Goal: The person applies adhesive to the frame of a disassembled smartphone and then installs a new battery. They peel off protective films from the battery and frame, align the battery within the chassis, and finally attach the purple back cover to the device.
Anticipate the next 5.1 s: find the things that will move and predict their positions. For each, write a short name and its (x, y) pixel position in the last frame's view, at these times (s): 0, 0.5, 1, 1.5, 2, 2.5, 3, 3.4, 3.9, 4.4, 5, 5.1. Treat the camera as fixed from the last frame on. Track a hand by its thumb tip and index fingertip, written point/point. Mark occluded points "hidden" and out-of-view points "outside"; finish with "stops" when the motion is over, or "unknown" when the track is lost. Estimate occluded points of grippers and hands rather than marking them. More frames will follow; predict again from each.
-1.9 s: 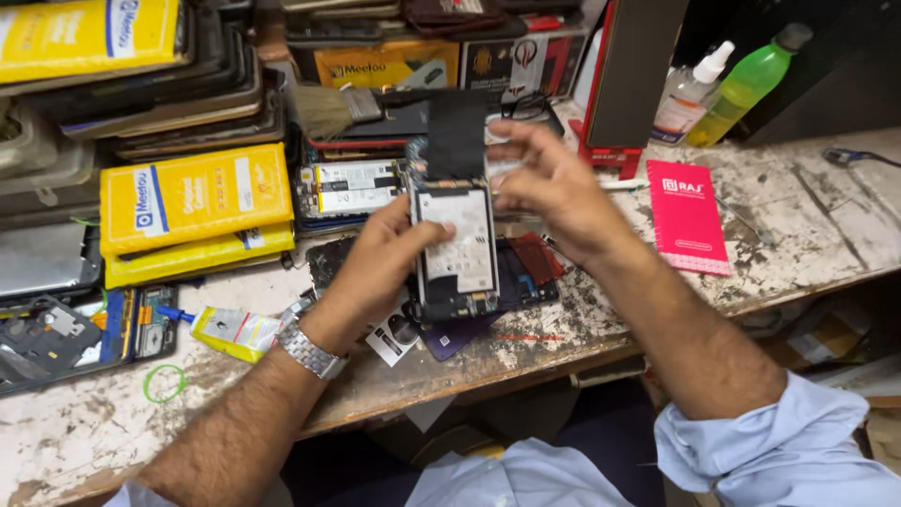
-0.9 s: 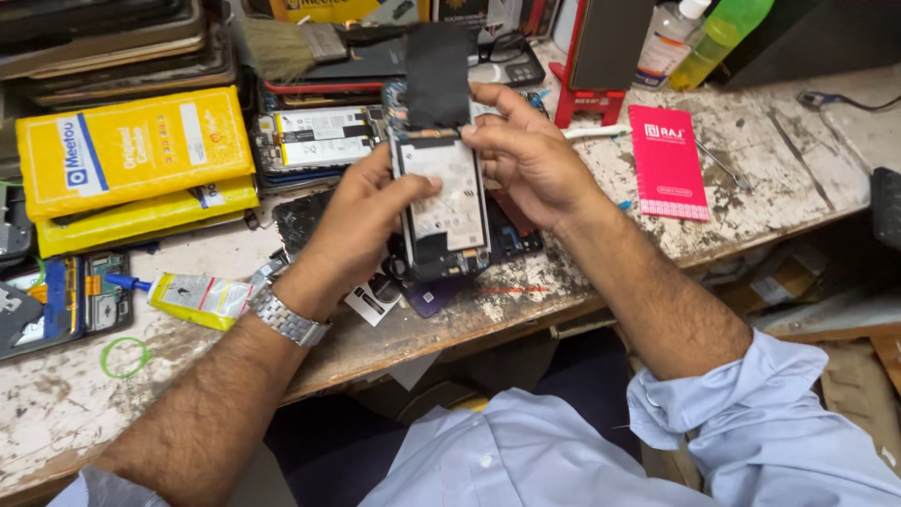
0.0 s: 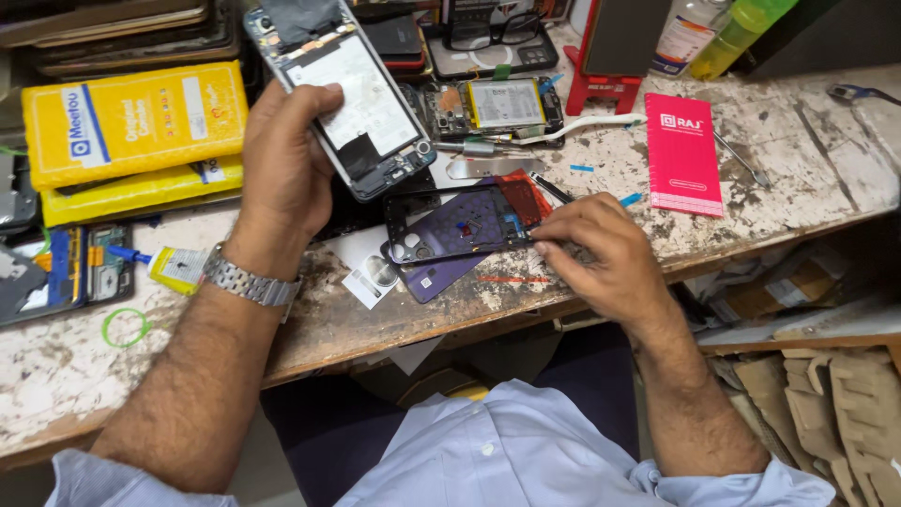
opened smartphone chassis with battery: (342, 92) (412, 158) (412, 149) (413, 148) (397, 128) (398, 115) (389, 101) (374, 102) (365, 107) (366, 109) (350, 85) (343, 87)
left hand: (328, 93)/(334, 59) (403, 147)/(417, 121) (403, 152)/(418, 131) (396, 151)/(412, 122) (389, 131)/(400, 109) (404, 141)/(401, 102) (404, 151)/(395, 86) (392, 143)/(382, 92) (382, 138)/(376, 91) (379, 123)/(376, 95) (365, 106)/(358, 75) (350, 92)/(348, 68)
right hand: (542, 249)/(540, 235) (447, 90)/(438, 26) (442, 110)/(458, 9) (457, 135)/(430, 117) (424, 151)/(405, 110) (410, 170)/(408, 95) (424, 166)/(412, 93) (427, 191)/(427, 144) (415, 204)/(413, 181) (416, 205)/(406, 183) (410, 181)/(392, 157) (421, 181)/(414, 128)

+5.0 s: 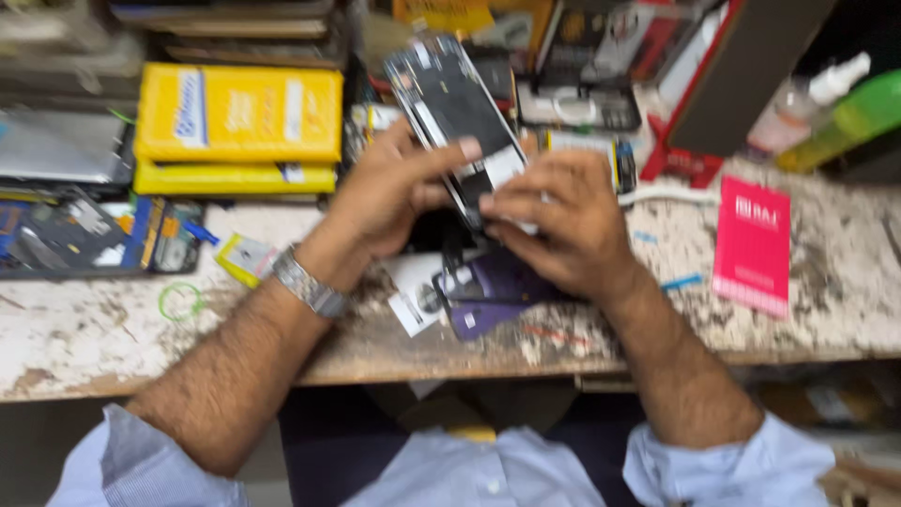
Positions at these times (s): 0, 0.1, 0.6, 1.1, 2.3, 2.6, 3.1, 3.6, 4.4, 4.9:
opened smartphone chassis with battery: (458, 127) (450, 127) (429, 125) (431, 118) (435, 128) (457, 141) (448, 129) (473, 165) (502, 185) (484, 174)
purple phone mid-frame: (510, 276) (510, 276) (510, 276) (510, 276) (520, 264) (528, 272) (550, 266) (608, 258) (640, 227) (631, 164)
red protective film: (583, 255) (583, 255) (583, 255) (601, 239) (695, 207) stops
left hand: (467, 148)/(463, 116) (456, 132)/(455, 108) (401, 93)/(419, 91) (423, 97)/(436, 81) (434, 105)/(431, 78) (460, 136)/(449, 89) (452, 128)/(392, 25) (478, 138)/(493, 145) (517, 183)/(513, 196) (494, 169)/(496, 180)
right hand: (491, 225)/(484, 203) (501, 227)/(512, 179) (573, 312)/(581, 221) (566, 313)/(575, 222) (574, 307)/(585, 223) (575, 318)/(576, 236) (601, 320)/(614, 233) (662, 311)/(682, 208) (701, 285)/(751, 174) (709, 173)/(736, 114)

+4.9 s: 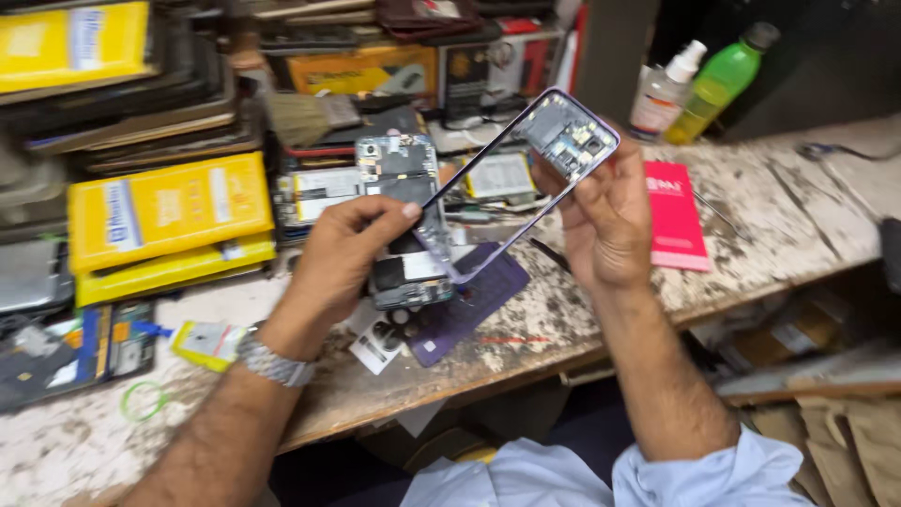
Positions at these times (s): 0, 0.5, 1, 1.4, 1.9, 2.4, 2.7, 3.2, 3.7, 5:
opened smartphone chassis with battery: (403, 218) (390, 212) (393, 211) (405, 220) (395, 221) (380, 221) (380, 221) (378, 224) (389, 221) (395, 235)
purple phone mid-frame: (515, 186) (491, 165) (488, 157) (504, 148) (445, 154) (421, 200) (417, 208) (415, 207) (412, 202) (401, 217)
left hand: (409, 213)/(415, 221) (394, 202)/(405, 208) (395, 208)/(408, 208) (414, 218)/(426, 220) (411, 222)/(420, 211) (392, 213)/(408, 197) (392, 213)/(405, 196) (388, 209)/(407, 202) (393, 237)/(313, 153) (405, 242)/(329, 172)
right hand: (583, 178)/(597, 122) (560, 191)/(505, 135) (552, 168)/(493, 122) (564, 158)/(512, 98) (445, 196)/(479, 150) (409, 240)/(425, 180) (408, 244)/(409, 200) (409, 238)/(410, 200) (413, 218)/(410, 189) (396, 227)/(389, 200)

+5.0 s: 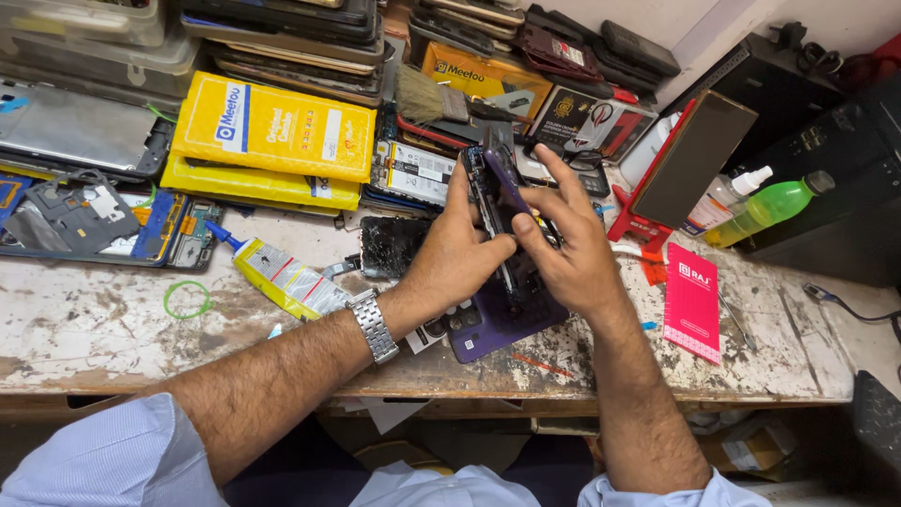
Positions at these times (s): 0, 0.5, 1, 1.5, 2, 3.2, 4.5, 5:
purple phone mid-frame: (521, 214) (520, 209) (523, 214) (527, 214) (529, 216) (521, 205) (533, 194) (526, 188)
right hand: (516, 221)/(513, 195) (512, 223)/(517, 192) (513, 224)/(527, 192) (518, 224)/(513, 200) (522, 223)/(519, 199) (513, 211)/(502, 187) (522, 204)/(513, 190) (519, 211)/(505, 193)

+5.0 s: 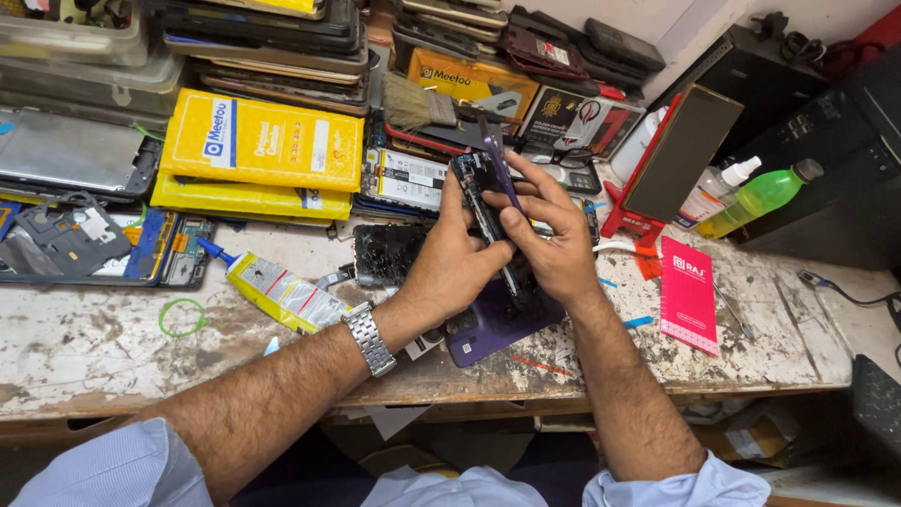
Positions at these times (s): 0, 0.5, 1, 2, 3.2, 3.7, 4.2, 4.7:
purple phone mid-frame: (510, 190) (508, 189) (508, 186) (519, 181) (521, 175) (529, 173) stops
left hand: (504, 245)/(445, 163) (502, 248)/(450, 160) (504, 248)/(452, 160) (511, 252)/(461, 153) (514, 255)/(462, 156) (514, 253)/(467, 153) stops
right hand: (504, 213)/(490, 196) (499, 222)/(489, 198) (499, 221)/(488, 194) (518, 222)/(496, 198) (520, 213)/(497, 196) stops

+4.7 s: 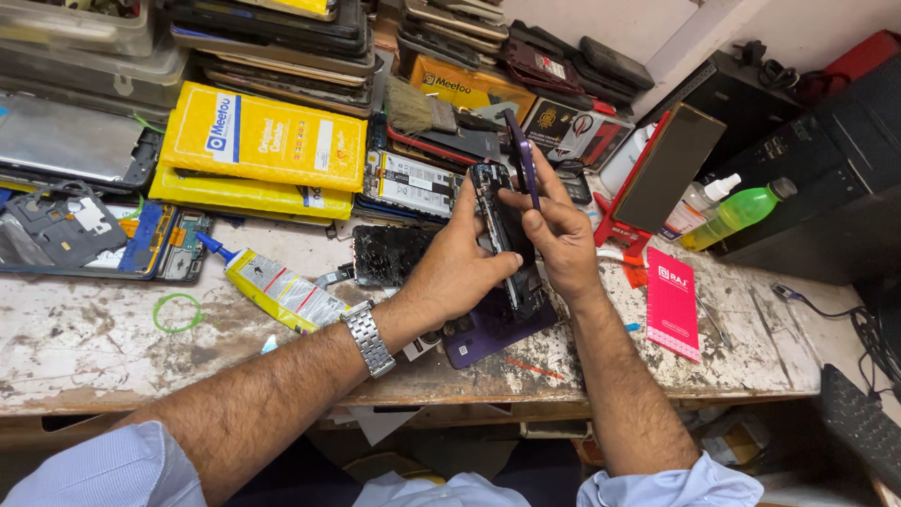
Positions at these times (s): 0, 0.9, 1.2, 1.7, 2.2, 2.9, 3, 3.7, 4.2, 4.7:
opened smartphone chassis with battery: (504, 239) (469, 186) (465, 185) (466, 188) (481, 217) (492, 267) (495, 271) (495, 267) (494, 260) (495, 258)
purple phone mid-frame: (531, 180) (511, 165) (503, 166) (505, 170) (508, 184) (508, 238) (509, 239) (513, 235) (513, 228) (522, 222)
left hand: (514, 258)/(473, 165) (487, 224)/(456, 138) (482, 218)/(456, 135) (483, 221)/(457, 138) (505, 232)/(484, 162) (505, 285)/(459, 202) (506, 290)/(460, 207) (506, 288)/(456, 205) (507, 287)/(458, 193) (507, 286)/(456, 191)
right hand: (525, 216)/(507, 199) (501, 190)/(493, 172) (496, 186)/(492, 161) (492, 194)/(494, 163) (500, 203)/(504, 171) (494, 256)/(503, 225) (495, 262)/(503, 230) (499, 262)/(500, 236) (499, 263)/(497, 234) (502, 254)/(505, 226)

